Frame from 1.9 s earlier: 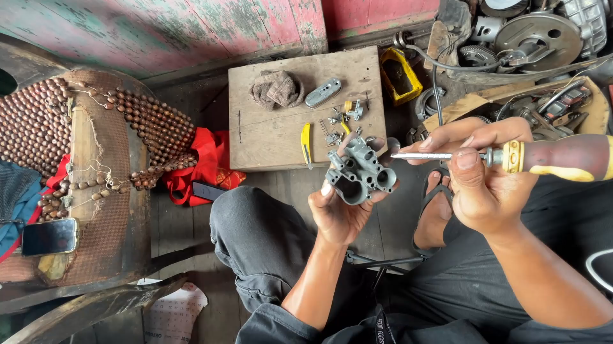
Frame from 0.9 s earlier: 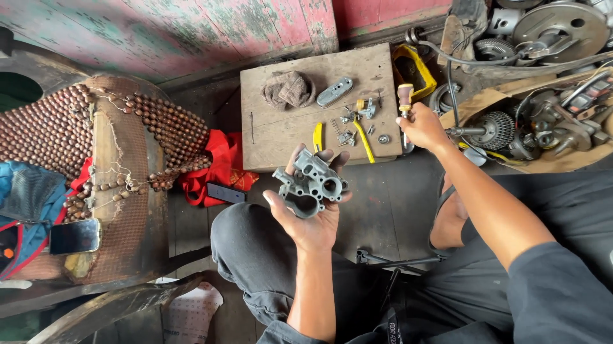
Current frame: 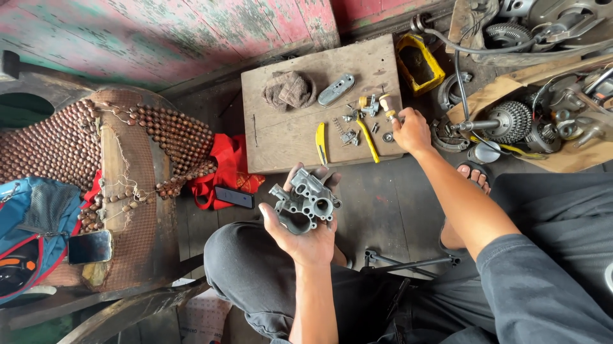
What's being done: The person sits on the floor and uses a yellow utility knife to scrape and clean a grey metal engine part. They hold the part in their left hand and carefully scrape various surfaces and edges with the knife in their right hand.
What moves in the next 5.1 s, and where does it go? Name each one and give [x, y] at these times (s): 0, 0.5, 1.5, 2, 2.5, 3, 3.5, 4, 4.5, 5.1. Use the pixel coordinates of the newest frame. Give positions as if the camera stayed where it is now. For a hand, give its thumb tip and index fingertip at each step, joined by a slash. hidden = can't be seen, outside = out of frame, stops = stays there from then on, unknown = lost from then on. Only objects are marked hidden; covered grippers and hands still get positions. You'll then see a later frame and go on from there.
grey metal carburetor body: [305, 201] [302, 194] [304, 194] [314, 186] [316, 158] [323, 147] [326, 152] [323, 151] [318, 152] [317, 155]
yellow and grey utility knife: [321, 142] [321, 142] [310, 145] [338, 78] [377, 57] [434, 136] [429, 170] [363, 221] [359, 225] [364, 220]
screwdriver with brown and yellow handle: [391, 115] [378, 124] [347, 134] stops
left hand: [258, 207]/[297, 166] [257, 197]/[301, 170] [258, 189]/[304, 170] [272, 177]/[316, 162] [274, 143]/[321, 130] [279, 133]/[328, 111] [281, 138]/[325, 112] [277, 144]/[320, 112] [282, 147]/[314, 114] [289, 150]/[314, 114]
right hand: [395, 120]/[400, 116] [376, 139]/[381, 134] [315, 158]/[324, 145] [347, 91]/[350, 79] [382, 87]/[384, 59] [410, 137]/[411, 115] [415, 169]/[414, 143] [384, 193]/[383, 174] [380, 198]/[375, 178] [384, 196]/[373, 171]

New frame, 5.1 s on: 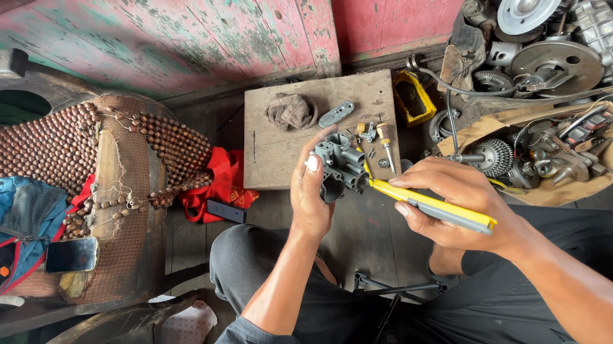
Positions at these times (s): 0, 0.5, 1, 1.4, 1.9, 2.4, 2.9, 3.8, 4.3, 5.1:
yellow and grey utility knife: [431, 206] [427, 211] [423, 217] [426, 214] [424, 216] [426, 213] [426, 215] [428, 216] [429, 216] [432, 230]
left hand: [316, 159]/[336, 129] [321, 157]/[336, 129] [325, 159]/[336, 132] [322, 159]/[336, 132] [322, 158]/[336, 132] [323, 158]/[338, 133] [320, 156]/[336, 134] [318, 160]/[334, 132] [317, 162]/[335, 132] [314, 175]/[333, 133]
right hand: [401, 207]/[392, 183] [396, 210]/[392, 191] [393, 217]/[387, 198] [394, 218]/[388, 196] [394, 211]/[390, 191] [395, 210]/[389, 191] [394, 211]/[390, 194] [393, 212]/[391, 196] [395, 215]/[391, 195] [395, 224]/[389, 207]

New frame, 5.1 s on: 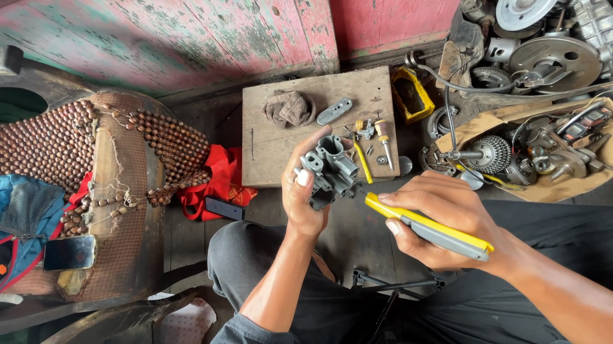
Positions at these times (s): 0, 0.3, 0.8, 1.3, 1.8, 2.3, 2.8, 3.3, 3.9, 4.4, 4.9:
grey metal carburetor body: [330, 171] [331, 172] [329, 171] [333, 170] [341, 164] [337, 165] [340, 168] [340, 167] [342, 168] stops
yellow and grey utility knife: [427, 226] [429, 227] [427, 223] [429, 224] [439, 218] [430, 220] stops
left hand: [309, 172]/[329, 130] [310, 173]/[328, 130] [310, 174]/[328, 131] [306, 174]/[333, 129] [319, 174]/[334, 129] [314, 165]/[334, 130] [318, 164]/[337, 136] [314, 160]/[338, 136] [313, 160]/[342, 136] [312, 159]/[343, 136] [313, 158]/[349, 136]

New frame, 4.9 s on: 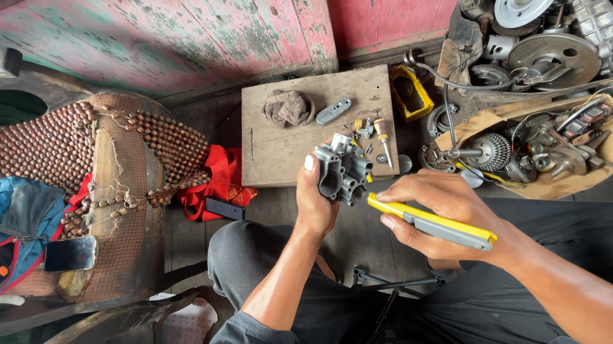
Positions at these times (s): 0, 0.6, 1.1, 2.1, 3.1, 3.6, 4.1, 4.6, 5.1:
left hand: [312, 156]/[347, 135] [314, 160]/[345, 135] [310, 158]/[343, 135] [316, 160]/[347, 136] [308, 156]/[339, 150] [307, 151]/[357, 146] [304, 150]/[357, 142] [302, 150]/[350, 144] [308, 164]/[339, 152]
right hand: [386, 219]/[382, 199] [387, 220]/[383, 203] [388, 220]/[386, 205] [386, 224]/[382, 207] [382, 223]/[374, 203] [381, 227]/[376, 206] [381, 228]/[376, 202] [375, 229]/[378, 203] [374, 228]/[381, 205]

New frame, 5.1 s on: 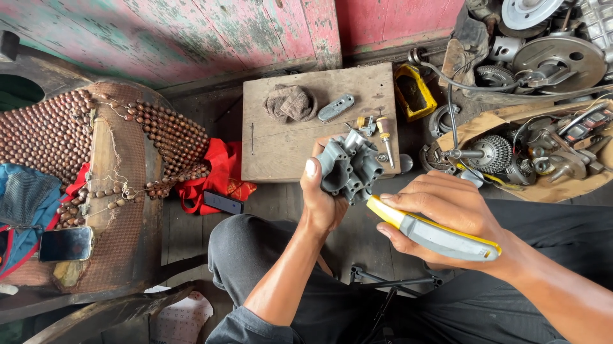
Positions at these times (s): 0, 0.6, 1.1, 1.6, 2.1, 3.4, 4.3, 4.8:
yellow and grey utility knife: [433, 230] [437, 229] [435, 228] [435, 228] [434, 231] [426, 253] stops
left hand: [314, 160]/[345, 148] [345, 158]/[339, 152] [341, 150]/[343, 161] [341, 153]/[343, 163] [343, 157]/[343, 162] [341, 183]/[334, 154] [341, 185]/[331, 154] [342, 190]/[336, 156]
right hand: [379, 226]/[388, 203] [384, 230]/[390, 203] [384, 230]/[388, 201] [384, 232]/[386, 202] [380, 230]/[386, 201] [375, 235]/[385, 218] [384, 234]/[382, 219] [378, 235]/[391, 220]

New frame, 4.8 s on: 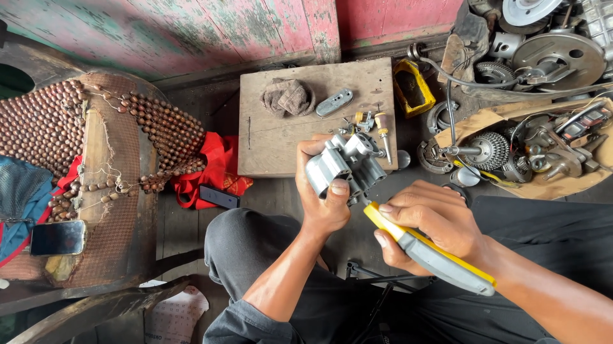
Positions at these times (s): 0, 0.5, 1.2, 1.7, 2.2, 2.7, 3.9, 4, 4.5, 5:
yellow and grey utility knife: [427, 249] [427, 248] [426, 256] [429, 262] [424, 267] [425, 262] [417, 270] [427, 262] stops
left hand: [339, 186]/[333, 151] [335, 186]/[332, 152] [333, 189]/[326, 156] [335, 197]/[328, 155] [338, 204]/[327, 153] [337, 202]/[323, 153] [342, 209]/[321, 154] [341, 211]/[318, 157] [338, 210]/[318, 155] [336, 209]/[318, 154]
right hand: [375, 231]/[388, 215] [377, 231]/[386, 214] [376, 237]/[383, 220] [377, 240]/[381, 220] [375, 242]/[384, 227] [376, 240]/[383, 224] [372, 242]/[379, 230] [377, 240]/[379, 222] stops

